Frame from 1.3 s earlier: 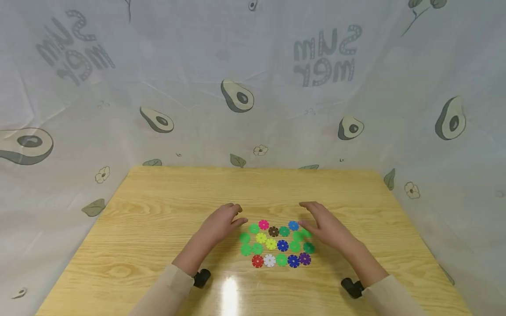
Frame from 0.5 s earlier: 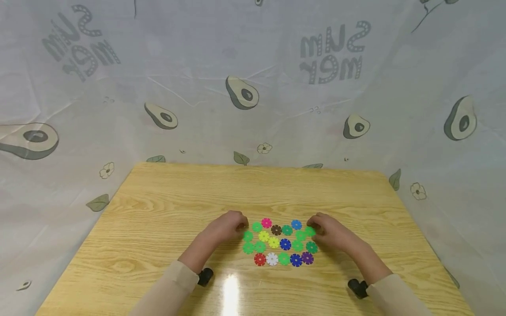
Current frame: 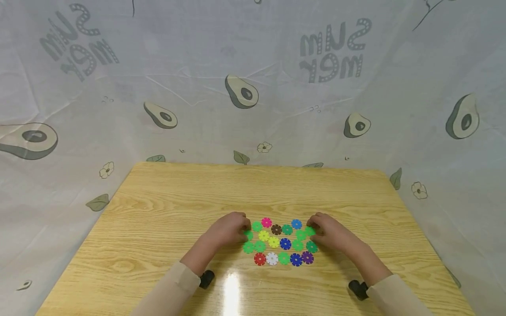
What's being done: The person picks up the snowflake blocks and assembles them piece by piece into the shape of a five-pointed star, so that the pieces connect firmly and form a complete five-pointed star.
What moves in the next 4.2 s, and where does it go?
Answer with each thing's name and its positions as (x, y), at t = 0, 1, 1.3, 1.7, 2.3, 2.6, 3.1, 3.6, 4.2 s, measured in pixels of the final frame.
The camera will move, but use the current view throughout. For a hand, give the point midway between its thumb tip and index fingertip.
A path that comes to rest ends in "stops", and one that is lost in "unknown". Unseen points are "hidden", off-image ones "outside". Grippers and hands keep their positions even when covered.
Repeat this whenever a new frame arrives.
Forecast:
light green snowflake block: (249, 235) (246, 227) (250, 220) (262, 218) (270, 220) (270, 220) (270, 217) (259, 211) (260, 209)
light green snowflake block: (310, 232) (307, 222) (296, 220) (284, 218) (278, 218) (277, 218) (278, 214) (266, 206) (266, 203)
left hand: (253, 236) (251, 226) (256, 221) (268, 220) (273, 222) (273, 222) (274, 219) (263, 211) (264, 209)
right hand: (313, 234) (308, 223) (299, 220) (287, 221) (279, 222) (278, 223) (283, 216) (305, 221) (298, 225)

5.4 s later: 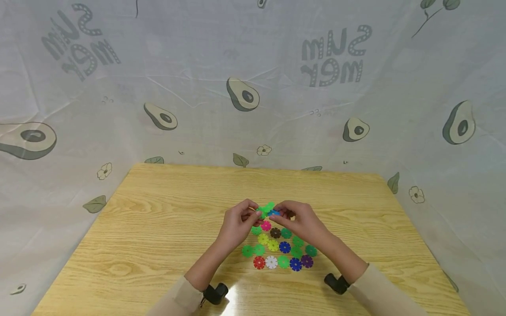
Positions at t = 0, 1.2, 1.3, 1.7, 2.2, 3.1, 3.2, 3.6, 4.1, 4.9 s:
light green snowflake block: (263, 212) (266, 212) (265, 212) (254, 208) (247, 208) (243, 211) stops
light green snowflake block: (270, 206) (271, 206) (271, 205) (259, 201) (249, 204) (246, 205) stops
light blue snowflake block: (274, 213) (277, 211) (276, 211) (263, 205) (255, 204) (251, 206) stops
left hand: (266, 212) (268, 211) (267, 211) (255, 208) (247, 209) (243, 211) (243, 211) (243, 212) (242, 214) (260, 234)
right hand: (276, 217) (277, 214) (278, 213) (292, 223) (304, 243) (300, 245) (301, 245) (301, 245) (301, 243) (300, 236)

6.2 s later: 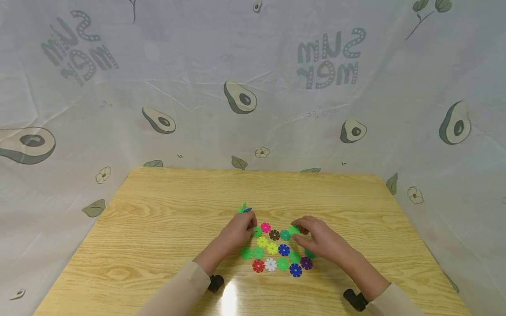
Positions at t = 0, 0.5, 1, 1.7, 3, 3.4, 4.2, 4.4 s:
light green snowflake block: (294, 230) (291, 226) (285, 225) (282, 222) (278, 219) (278, 217) (270, 207) (270, 207)
light green snowflake block: (258, 232) (261, 227) (269, 224) (273, 223) (270, 219) (269, 218) (263, 211) (263, 211)
left hand: (260, 230) (262, 226) (272, 223) (276, 222) (273, 218) (270, 218) (264, 212) (264, 212)
right hand: (296, 232) (291, 228) (288, 227) (285, 226) (280, 222) (281, 218) (289, 238) (289, 238)

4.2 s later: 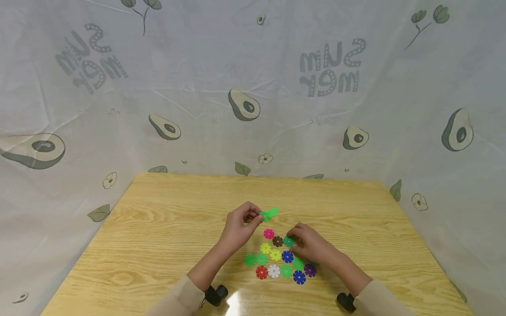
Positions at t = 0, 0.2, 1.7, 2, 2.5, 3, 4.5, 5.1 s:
light green snowflake block: (273, 212) (273, 212) (275, 214) (275, 215) (273, 213) (272, 212) (268, 210) (257, 219)
light green snowflake block: (266, 216) (266, 216) (267, 218) (267, 218) (266, 218) (266, 217) (262, 217) (253, 225)
dark green snowflake block: (289, 241) (289, 242) (279, 220) (277, 221) (275, 219) (274, 219) (271, 216) (260, 222)
left hand: (268, 217) (267, 217) (269, 218) (269, 219) (270, 218) (269, 218) (265, 217) (255, 224)
right hand: (292, 244) (292, 244) (280, 222) (279, 223) (277, 221) (283, 215) (281, 244) (283, 242)

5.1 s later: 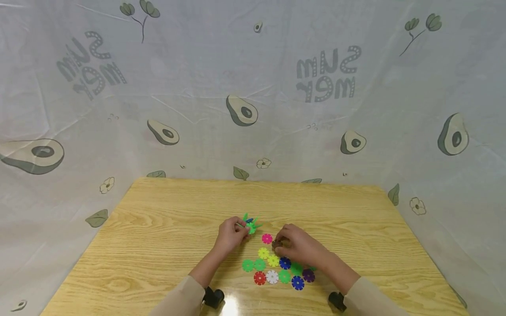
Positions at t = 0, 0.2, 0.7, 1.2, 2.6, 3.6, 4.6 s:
brown snowflake block: (276, 245) (279, 236) (280, 232) (283, 230) (283, 230) (286, 229) (284, 226)
pink snowflake block: (267, 239) (267, 239) (267, 239) (267, 239) (271, 238) (271, 241) (275, 227)
left hand: (253, 228) (253, 230) (252, 233) (253, 234) (275, 238) (277, 241) (281, 226)
right hand: (281, 247) (284, 239) (286, 235) (288, 232) (289, 233) (290, 232) (288, 229)

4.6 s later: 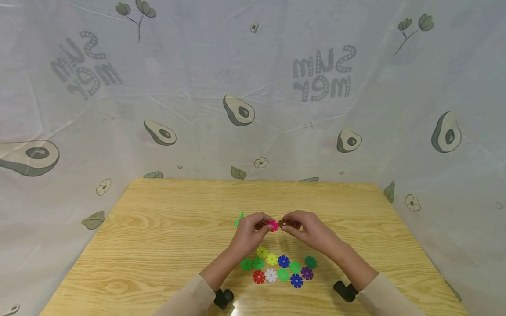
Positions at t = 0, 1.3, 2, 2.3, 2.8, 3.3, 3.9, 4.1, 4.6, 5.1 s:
brown snowflake block: (282, 224) (277, 220) (274, 217) (273, 217) (274, 218) (281, 215) (283, 217) (284, 217) (284, 214) (280, 210)
dark green snowflake block: (311, 262) (311, 262) (311, 262) (310, 262) (306, 250) (290, 222) (287, 224) (288, 223) (287, 220) (284, 217)
right hand: (286, 227) (290, 226) (314, 261) (311, 263) (308, 251) (293, 224) (290, 226) (288, 227) (288, 222) (297, 222)

